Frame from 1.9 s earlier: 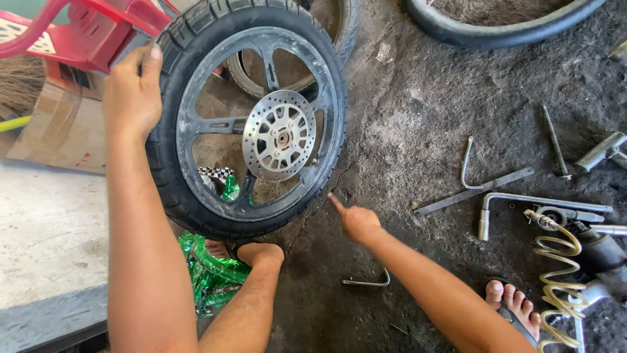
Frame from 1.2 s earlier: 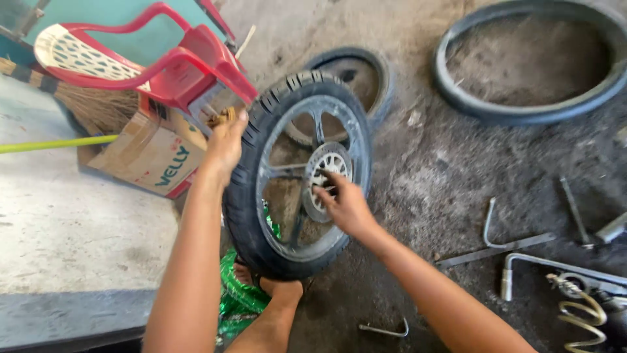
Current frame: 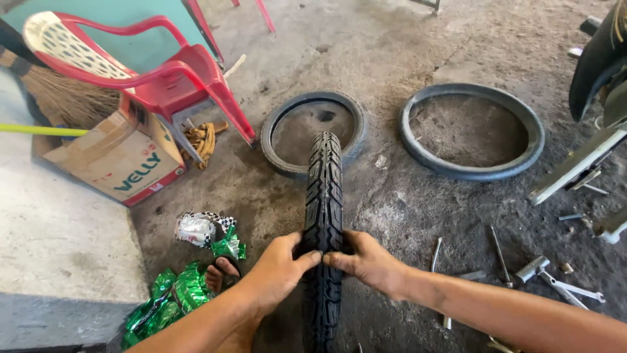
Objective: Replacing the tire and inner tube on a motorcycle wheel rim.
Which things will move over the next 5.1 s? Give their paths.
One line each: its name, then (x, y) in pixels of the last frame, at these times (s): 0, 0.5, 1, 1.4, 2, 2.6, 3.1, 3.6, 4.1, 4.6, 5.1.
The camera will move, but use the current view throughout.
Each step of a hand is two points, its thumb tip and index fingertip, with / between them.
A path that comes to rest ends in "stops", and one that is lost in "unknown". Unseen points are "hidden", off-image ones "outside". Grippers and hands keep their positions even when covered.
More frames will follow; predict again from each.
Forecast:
motorcycle wheel with black tire and brake disc: (323, 235) (342, 220) (375, 206) (374, 193) (375, 185) (378, 189) (379, 189) (385, 188) (385, 186) (379, 187) (386, 185)
left hand: (317, 255)/(323, 247) (331, 198)/(341, 206) (379, 198)/(351, 164) (350, 162)/(331, 144) (342, 153)/(327, 142) (349, 157)/(332, 145) (352, 158)/(334, 145) (358, 161)/(340, 145) (359, 162)/(339, 145) (360, 163)/(337, 145) (363, 162)/(342, 142)
right hand: (325, 260)/(325, 242) (336, 197)/(342, 193) (360, 199)/(371, 182) (383, 261)/(381, 262) (377, 243)/(391, 232) (379, 242)/(380, 236) (376, 243)/(379, 234) (374, 237)/(370, 227) (376, 236)/(372, 230) (371, 234)/(369, 227) (374, 238)/(372, 231)

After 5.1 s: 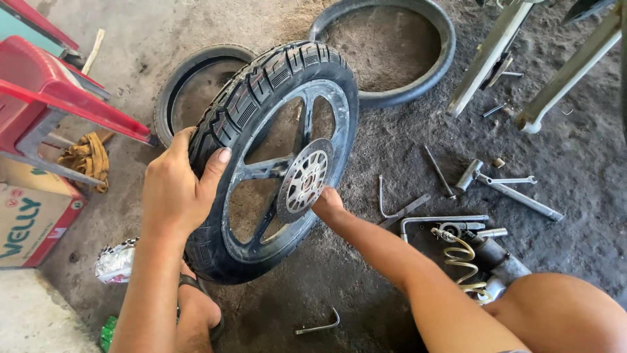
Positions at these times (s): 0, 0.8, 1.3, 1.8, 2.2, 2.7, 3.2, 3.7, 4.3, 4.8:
small L-shaped socket wrench: (381, 199) (369, 177) (336, 194) (351, 208) stops
right hand: (316, 198)/(312, 191) (365, 183)/(367, 186) (331, 198)/(332, 188) (317, 197)/(317, 194) (320, 195)/(318, 200) (314, 196)/(313, 196) (313, 196)/(310, 194) (310, 197)/(309, 193) stops

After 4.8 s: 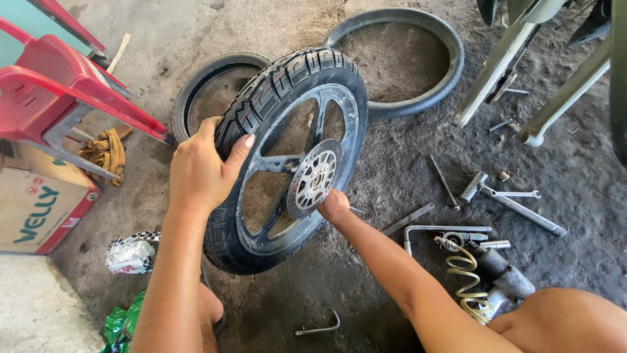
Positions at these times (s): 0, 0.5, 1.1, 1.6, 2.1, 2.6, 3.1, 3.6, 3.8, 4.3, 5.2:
motorcycle wheel with black tire and brake disc: (286, 162) (286, 162) (286, 164) (287, 161) (272, 172) (294, 207) (298, 219) (303, 213) (292, 207) (295, 172) (282, 183)
small L-shaped socket wrench: (354, 210) (354, 210) (354, 210) (356, 208) (358, 218) (360, 241) (374, 286) (382, 283) hidden hidden hidden
left hand: (251, 135)/(220, 120) (251, 136)/(222, 121) (253, 135)/(224, 123) (258, 133)/(230, 121) (234, 120)/(226, 133) (266, 205)/(278, 191) (295, 243)/(298, 218) (302, 249)/(303, 215) (296, 220)/(286, 197) (252, 154)/(212, 158) (242, 147)/(214, 168)
right hand: (315, 201)/(316, 197) (315, 198)/(316, 194) (317, 198)/(316, 195) (319, 197)/(316, 193) (334, 144)/(331, 151) (280, 203)/(283, 193) (301, 248)/(302, 223) (312, 253)/(305, 220) (290, 256)/(292, 219) (380, 194)/(383, 186) (334, 208)/(338, 205)

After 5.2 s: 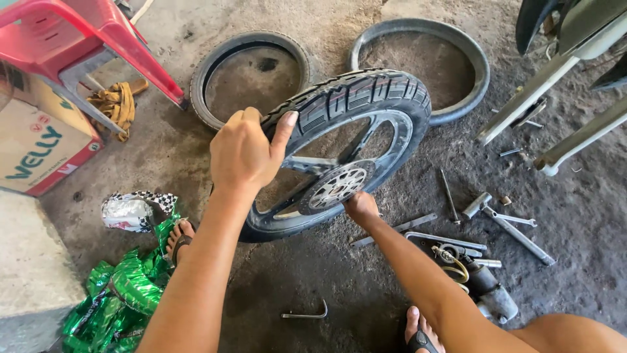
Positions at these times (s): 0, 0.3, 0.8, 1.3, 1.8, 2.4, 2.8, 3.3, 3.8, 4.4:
motorcycle wheel with black tire and brake disc: (321, 157) (323, 157) (321, 158) (323, 159) (322, 159) (318, 157) (335, 185) (357, 210) (355, 203) (352, 201)
left hand: (294, 114)/(258, 132) (302, 113)/(264, 131) (302, 114)/(264, 131) (302, 114)/(264, 133) (300, 113)/(264, 131) (296, 103)/(264, 126) (317, 151)/(313, 138) (354, 237)/(363, 221) (350, 241)/(360, 219) (347, 241)/(357, 215)
right hand: (341, 198)/(345, 196) (344, 195)/(345, 194) (346, 199)/(344, 193) (346, 196)/(346, 192) (347, 197)/(344, 195) (350, 198)/(349, 196) (349, 179)/(342, 182) (357, 237)/(356, 209) (353, 244)/(356, 208) (348, 243)/(362, 205)

